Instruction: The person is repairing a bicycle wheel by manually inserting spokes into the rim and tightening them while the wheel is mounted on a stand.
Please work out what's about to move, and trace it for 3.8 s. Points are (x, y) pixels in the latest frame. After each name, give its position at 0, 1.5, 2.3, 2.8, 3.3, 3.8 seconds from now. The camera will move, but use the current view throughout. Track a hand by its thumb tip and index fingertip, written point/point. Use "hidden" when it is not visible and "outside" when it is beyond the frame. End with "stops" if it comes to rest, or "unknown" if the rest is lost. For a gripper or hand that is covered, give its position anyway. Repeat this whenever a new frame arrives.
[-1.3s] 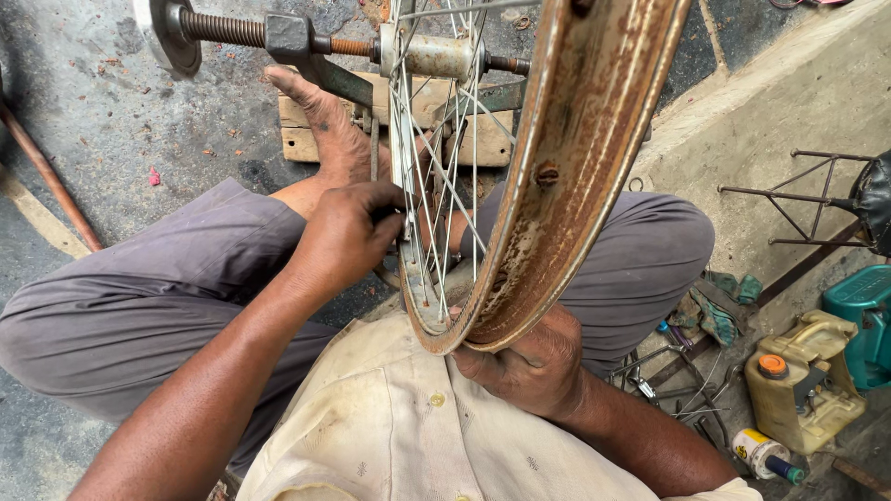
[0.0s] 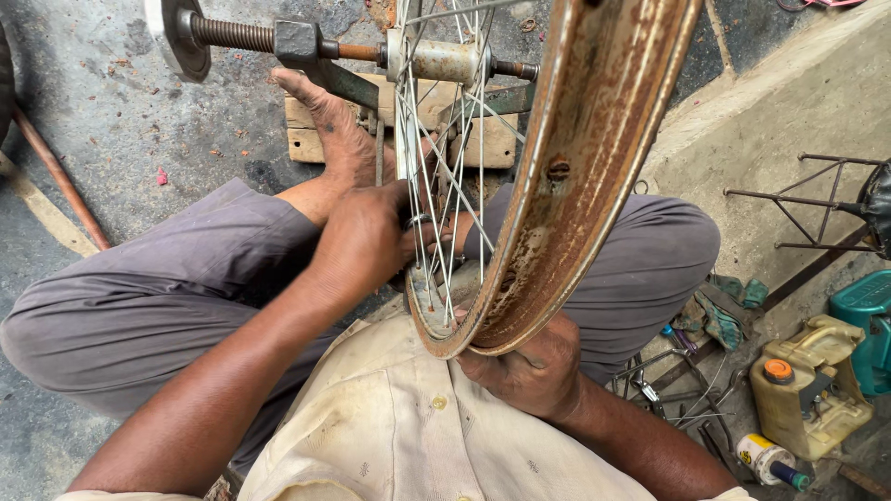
small metal spoke wrench: (416, 220) (416, 231) (413, 234) (398, 197) (412, 217) (414, 221)
left hand: (439, 230)/(416, 205) (426, 246)/(414, 218) (418, 253)/(412, 222) (395, 205)/(391, 179) (411, 227)/(414, 208) (418, 245)/(416, 213)
right hand: (449, 349)/(464, 318) (444, 343)/(459, 302) (437, 343)/(452, 301) (442, 345)/(457, 301) (451, 353)/(462, 318) (458, 355)/(464, 326)

